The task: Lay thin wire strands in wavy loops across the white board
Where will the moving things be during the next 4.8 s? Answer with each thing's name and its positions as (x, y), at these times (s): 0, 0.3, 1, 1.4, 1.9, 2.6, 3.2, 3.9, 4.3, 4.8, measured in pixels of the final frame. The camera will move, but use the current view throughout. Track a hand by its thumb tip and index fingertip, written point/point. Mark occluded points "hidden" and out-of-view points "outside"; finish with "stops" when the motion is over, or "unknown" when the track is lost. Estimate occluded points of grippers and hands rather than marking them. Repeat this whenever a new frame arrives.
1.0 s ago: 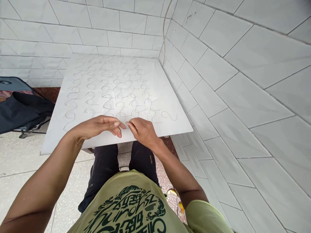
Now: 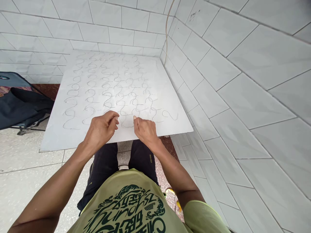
thin dark wire strand: (126, 123) (124, 124) (124, 126) (123, 126) (118, 120) (118, 125) (118, 123) (122, 126) stops
left hand: (118, 119)/(120, 119) (111, 115)/(113, 114) (107, 112)/(109, 112) (105, 107)/(106, 109) (114, 114)/(116, 115) (110, 112)/(112, 112) (114, 114)/(116, 116) (106, 108)/(111, 108) (113, 117)/(113, 106) (116, 121)/(116, 111)
right hand: (133, 118)/(135, 127) (139, 114)/(129, 122) (135, 126)/(127, 127) (131, 126)/(127, 125) (120, 123)/(122, 117) (125, 131)/(123, 126) (123, 130)/(118, 122) (129, 126)/(124, 124) (130, 126)/(125, 126) (130, 127)/(125, 129)

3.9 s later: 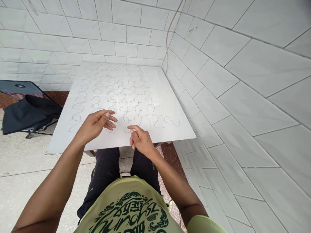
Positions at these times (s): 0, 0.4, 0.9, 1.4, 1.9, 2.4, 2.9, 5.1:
thin dark wire strand: (125, 131) (125, 130) (126, 129) (128, 127) (126, 126) (132, 123) (133, 119) (133, 119)
left hand: (111, 113)/(116, 114) (117, 121)/(117, 112) (119, 125)/(120, 116) (117, 122)/(125, 116) (117, 120)/(124, 114) (110, 110)/(112, 105) (115, 130)/(117, 126) unknown
right hand: (132, 131)/(127, 129) (133, 131)/(128, 131) (132, 131)/(128, 133) (132, 133)/(127, 135) (131, 138)/(126, 135) (134, 136)/(130, 135) (150, 123)/(146, 123) (169, 79)/(170, 80)

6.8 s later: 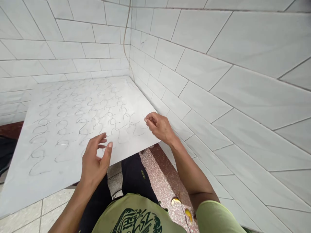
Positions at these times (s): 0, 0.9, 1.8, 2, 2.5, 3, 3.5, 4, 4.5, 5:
thin dark wire strand: (144, 126) (111, 148) (108, 151) (109, 151) (107, 151) (109, 152) (106, 153) (103, 158) stops
left hand: (111, 145)/(107, 135) (108, 150)/(107, 144) (101, 156)/(107, 146) (102, 158)/(108, 148) (104, 158)/(109, 149) (105, 157)/(110, 153) (105, 151)/(108, 155) (100, 151)/(100, 156) (90, 153)/(89, 159) (88, 149)/(88, 152)
right hand: (146, 120)/(147, 122) (116, 143)/(114, 147) (112, 151)/(110, 156) (112, 149)/(112, 155) (111, 151)/(115, 156) (111, 150)/(115, 156) (108, 154)/(113, 160) (112, 168)/(106, 162) (119, 162)/(126, 162) (115, 164)/(115, 166)

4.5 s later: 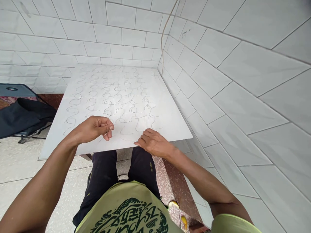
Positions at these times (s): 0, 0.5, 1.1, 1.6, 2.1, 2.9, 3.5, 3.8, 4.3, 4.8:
thin dark wire strand: (126, 137) (123, 136) (123, 135) (122, 135) (123, 134) (125, 134) (125, 134) (126, 133) (130, 125) (130, 125)
left hand: (115, 128)/(113, 133) (115, 124)/(113, 127) (123, 134)/(120, 139) (120, 132)/(117, 138) (121, 129)/(119, 134) (124, 129)/(121, 133) (124, 129)/(122, 133) (126, 126)/(125, 129) (124, 127)/(126, 124) (126, 125)/(128, 120)
right hand: (136, 144)/(141, 147) (132, 145)/(130, 148) (124, 144)/(121, 137) (125, 144)/(121, 136) (128, 144)/(126, 135) (134, 145)/(127, 143) (135, 146)/(127, 147) (136, 143)/(129, 145) (142, 136)/(136, 139) (148, 142)/(145, 141)

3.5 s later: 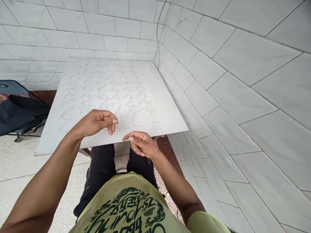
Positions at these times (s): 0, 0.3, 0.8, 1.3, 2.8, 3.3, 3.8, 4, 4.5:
thin dark wire strand: (121, 127) (122, 127) (125, 121) stops
thin dark wire strand: hidden hidden hidden hidden (156, 72) (159, 77) (155, 82) (156, 82) (151, 100)
left hand: (118, 122)/(117, 126) (120, 119)/(120, 123) (119, 120)/(121, 117) (121, 118)/(123, 114) unknown
right hand: (130, 138)/(123, 140) (131, 135)/(125, 138) (137, 129)/(132, 133) (144, 135)/(141, 135) (155, 79)/(157, 77) (163, 77)/(164, 80) (158, 81)/(160, 81) (159, 81)/(161, 81) (152, 100)/(152, 102)

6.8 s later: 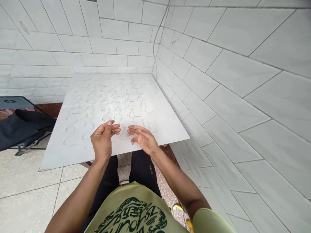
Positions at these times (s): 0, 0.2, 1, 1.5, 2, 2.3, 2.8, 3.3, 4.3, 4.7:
thin dark wire strand: (124, 131) (122, 132) (120, 137) (121, 140) (120, 140) (118, 140) (120, 141) stops
left hand: (112, 123)/(115, 122) (113, 127)/(116, 126) (116, 140)/(118, 129) (116, 145)/(122, 142) (116, 146)/(121, 139) (114, 142)/(117, 136) (115, 142)/(116, 142) (112, 141)/(112, 140) (112, 138)/(113, 137) (110, 136)/(112, 137)
right hand: (136, 130)/(130, 128) (130, 130)/(124, 130) (122, 136)/(125, 143) (123, 141)/(123, 147) (121, 140)/(121, 142) (124, 150)/(121, 147) (124, 152)/(130, 152) (127, 153)/(132, 153) (130, 165)/(126, 150) (131, 170)/(126, 150)

